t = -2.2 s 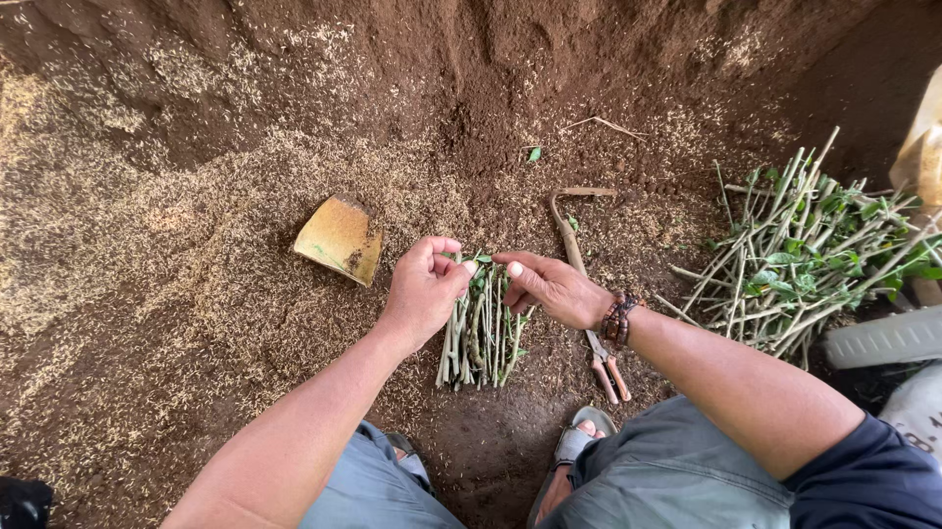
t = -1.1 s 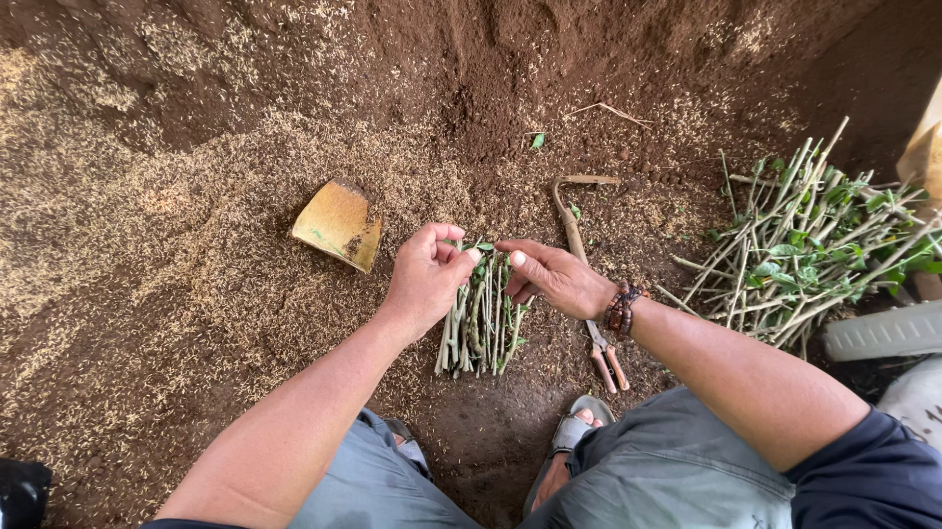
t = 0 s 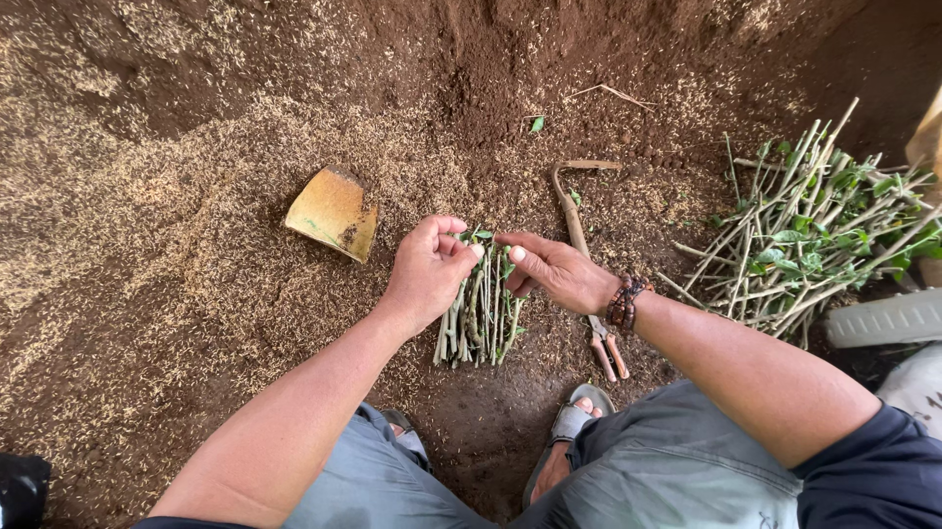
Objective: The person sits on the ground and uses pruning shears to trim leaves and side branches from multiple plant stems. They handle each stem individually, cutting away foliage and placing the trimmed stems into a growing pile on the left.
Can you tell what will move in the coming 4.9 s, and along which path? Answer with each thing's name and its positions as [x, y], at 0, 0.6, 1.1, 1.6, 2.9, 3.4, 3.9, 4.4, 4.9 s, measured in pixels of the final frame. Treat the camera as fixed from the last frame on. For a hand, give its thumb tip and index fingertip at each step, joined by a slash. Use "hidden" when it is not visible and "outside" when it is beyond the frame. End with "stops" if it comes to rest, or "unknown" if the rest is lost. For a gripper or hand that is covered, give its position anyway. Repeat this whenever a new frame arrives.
wooden-handled hand hoe: [571, 212] [571, 212] [586, 204] [601, 176] [611, 186] stops
orange-handled pruning shears: [603, 339] [603, 339] [603, 339] [603, 339] [603, 339] [578, 295] [591, 335] [572, 331] [572, 324]
thin leafy stem: hidden hidden hidden hidden [714, 237] [564, 302] [534, 308] [537, 315] [542, 316]
left hand: [479, 252]/[466, 230] [523, 240]/[508, 203] [532, 230]/[522, 215] [526, 248]/[520, 237] [550, 276]/[544, 269] [553, 335]/[557, 336] [526, 343]/[528, 342] [534, 336]/[536, 335] [538, 337]/[539, 335]
right hand: [515, 252]/[498, 236] [569, 218]/[562, 206] [591, 269]/[609, 254] [616, 239]/[619, 242] [749, 216]/[737, 219] [584, 280]/[589, 279] [590, 327]/[599, 335] [585, 326]/[592, 330] [585, 325]/[592, 322]

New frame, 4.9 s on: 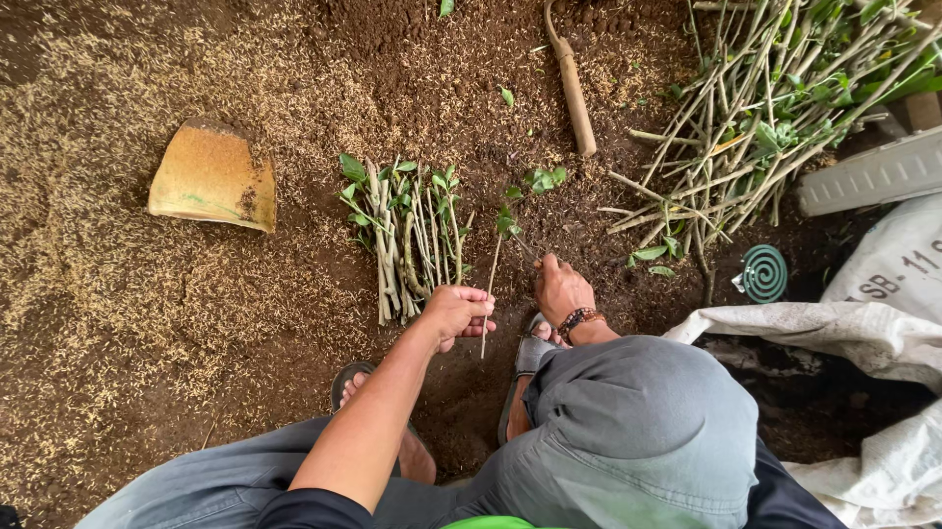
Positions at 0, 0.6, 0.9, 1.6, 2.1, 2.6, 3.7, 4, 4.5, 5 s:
orange-handled pruning shears: [536, 260] [537, 261] [536, 261] [553, 252] [530, 270] [531, 272] [567, 253] [579, 247] stops
thin leafy stem: [492, 279] [488, 276] [489, 276] [496, 272] [490, 268] [493, 277] [432, 230] hidden hidden hidden
forked leafy stem: hidden hidden hidden hidden hidden hidden hidden hidden [810, 152] [729, 126]
left hand: [489, 307]/[492, 300] [487, 306]/[490, 299] [489, 305]/[491, 299] [487, 312]/[490, 307] [480, 310]/[485, 302] [482, 314]/[486, 308] [450, 263]/[437, 257] [481, 265]/[470, 256] [489, 268]/[478, 261] [501, 267]/[493, 261]
right hand: [544, 275]/[552, 270] [543, 275]/[547, 261] [545, 273]/[545, 256] [555, 261]/[565, 262] [534, 276]/[541, 287] [530, 280]/[539, 284] [566, 251]/[590, 249] [712, 179]/[712, 188] [762, 185]/[786, 193] [704, 183]/[705, 192]

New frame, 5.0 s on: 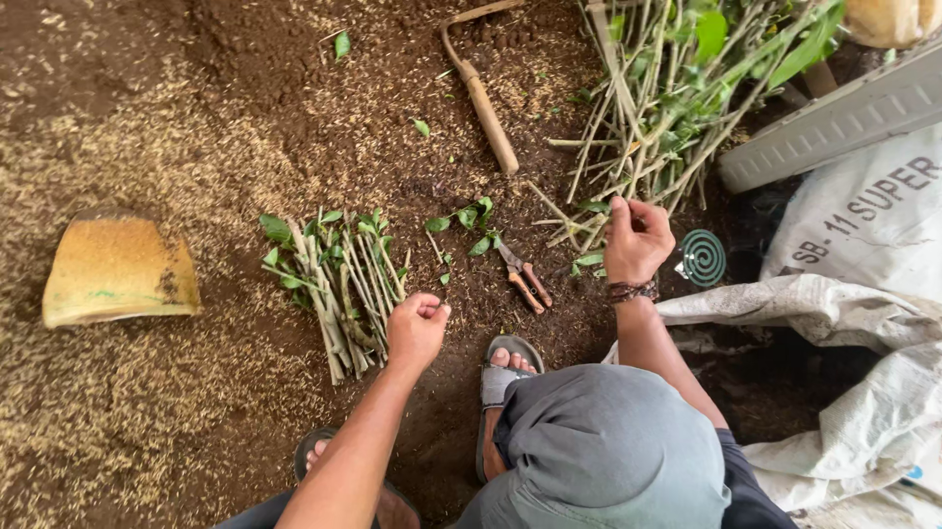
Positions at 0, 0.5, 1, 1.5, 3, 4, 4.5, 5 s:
orange-handled pruning shears: [520, 272] [518, 269] [516, 266] [518, 278] [469, 308] [489, 290] [490, 285] [510, 285]
forked leafy stem: [636, 140] [460, 212] [404, 265] [414, 276] [433, 294] [449, 304] [458, 312] [441, 299]
left hand: [448, 309]/[439, 304] [453, 288]/[448, 273] [415, 302]/[419, 295] [419, 314]/[428, 312] [437, 328]/[439, 326] [443, 338]/[446, 338] [450, 346]/[451, 347] [432, 334]/[442, 334]
right hand: [624, 197]/[627, 205] [467, 268]/[466, 271] [517, 294]/[532, 274] [516, 290]/[532, 296] [477, 322]/[483, 323] [481, 301]/[500, 315] [480, 296]/[497, 307] [497, 292]/[514, 313]

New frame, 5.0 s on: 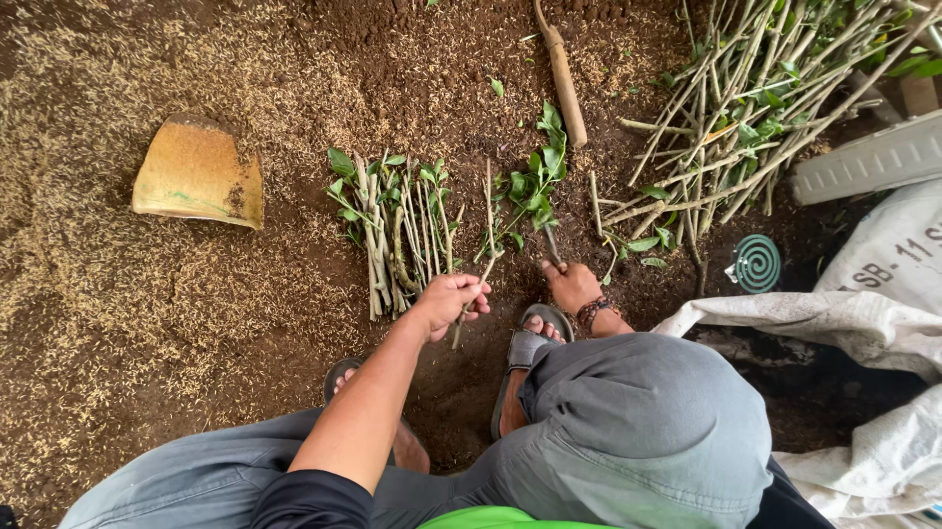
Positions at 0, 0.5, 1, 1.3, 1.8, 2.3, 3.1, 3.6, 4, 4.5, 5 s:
orange-handled pruning shears: [558, 260] [540, 267] [564, 267] [576, 263] [580, 264] [556, 262] [561, 260] [549, 266] stops
forked leafy stem: [493, 257] [449, 239] [448, 235] [449, 240] [429, 224] [507, 269] [489, 260] [404, 221] hidden hidden hidden
short thick bent stem: hidden hidden hidden hidden hidden hidden hidden hidden hidden [729, 154] [513, 217]
left hand: [478, 288]/[488, 290] [440, 266]/[458, 265] [441, 266]/[458, 262] [444, 266]/[457, 263] [448, 261]/[450, 255] [475, 292]/[484, 294] [472, 286]/[480, 285] [431, 247]/[417, 233] [455, 243]/[442, 223] [496, 253]/[490, 238] [504, 262]/[499, 248]
right hand: [547, 262]/[558, 287] [532, 272]/[549, 291] [568, 275]/[568, 261] [584, 277]/[584, 256] [584, 277]/[588, 252] [550, 269]/[560, 275] [544, 268]/[562, 263] [544, 274]/[562, 262] [646, 201]/[650, 206] [679, 158]/[673, 164] [496, 279]/[496, 288]

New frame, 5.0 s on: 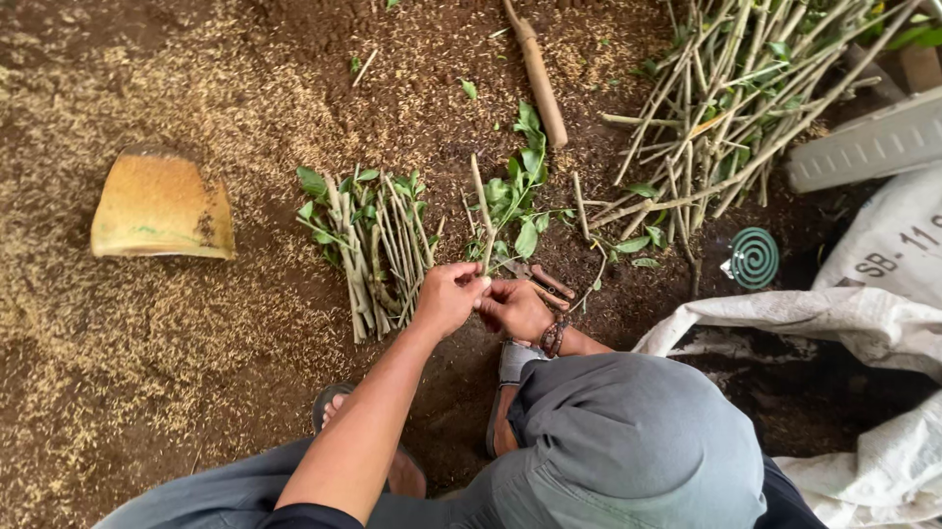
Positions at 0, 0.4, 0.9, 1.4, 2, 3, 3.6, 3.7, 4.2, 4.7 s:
orange-handled pruning shears: [537, 279] [537, 279] [537, 279] [542, 283] [524, 278] [514, 259] [562, 269] [555, 266] [552, 277] [552, 277]
short thick bent stem: [489, 235] [478, 243] [449, 241] [458, 252] [467, 251] [390, 250] hidden hidden hidden hidden
crooked stem with thin side shoot: [587, 235] [587, 235] [587, 235] [587, 235] [587, 235] [587, 235] [587, 235] [587, 235] [593, 233] [550, 244]
left hand: [484, 282]/[478, 267] [479, 284]/[475, 274] [456, 283]/[441, 255] [459, 293]/[453, 273] [464, 295]/[458, 276] [417, 286]/[406, 268] [411, 287]/[400, 272] [416, 287]/[403, 272] [424, 282]/[409, 270] [478, 272]/[454, 234]
right hand: [476, 301]/[477, 309] [500, 273]/[498, 259] [563, 201]/[561, 215] [539, 294]/[552, 287] [525, 288]/[532, 286] [518, 258]/[525, 260] [554, 274]/[570, 270] [553, 279]/[573, 270] [606, 239]/[614, 240] [543, 246]/[537, 240]

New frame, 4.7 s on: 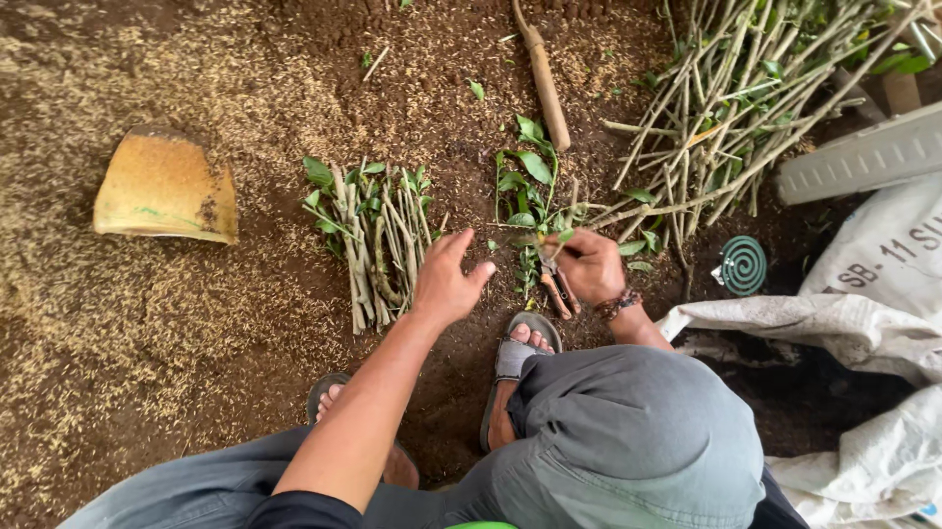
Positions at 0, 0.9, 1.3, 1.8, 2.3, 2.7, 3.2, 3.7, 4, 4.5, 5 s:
orange-handled pruning shears: [552, 279] [559, 274] [547, 280] [527, 279] [538, 297] [567, 288] [575, 276] [574, 273] [568, 271] [558, 283] [559, 286]
crooked stem with thin side shoot: [556, 244] [470, 247] [479, 247] [489, 255] [505, 270] [488, 272] [478, 270] [487, 278] [486, 277] [469, 273] [396, 258]
left hand: [487, 267]/[465, 229] [461, 278]/[466, 276] [470, 277]/[472, 275] [476, 285]/[479, 288] [485, 299]/[486, 299] [464, 296]/[462, 301] [450, 294]/[456, 299] [464, 302]/[469, 307] [458, 305]/[463, 306] [449, 298]/[452, 300] [406, 282]/[395, 278]
right hand: [553, 245]/[547, 238] [552, 278]/[566, 268] [539, 292]/[551, 297] [524, 290]/[538, 278] [523, 303]/[536, 311] [553, 286]/[564, 312] [572, 283]/[585, 281] [580, 278]/[590, 269] [575, 280]/[584, 268] [551, 283]/[567, 291] [550, 284]/[565, 293]

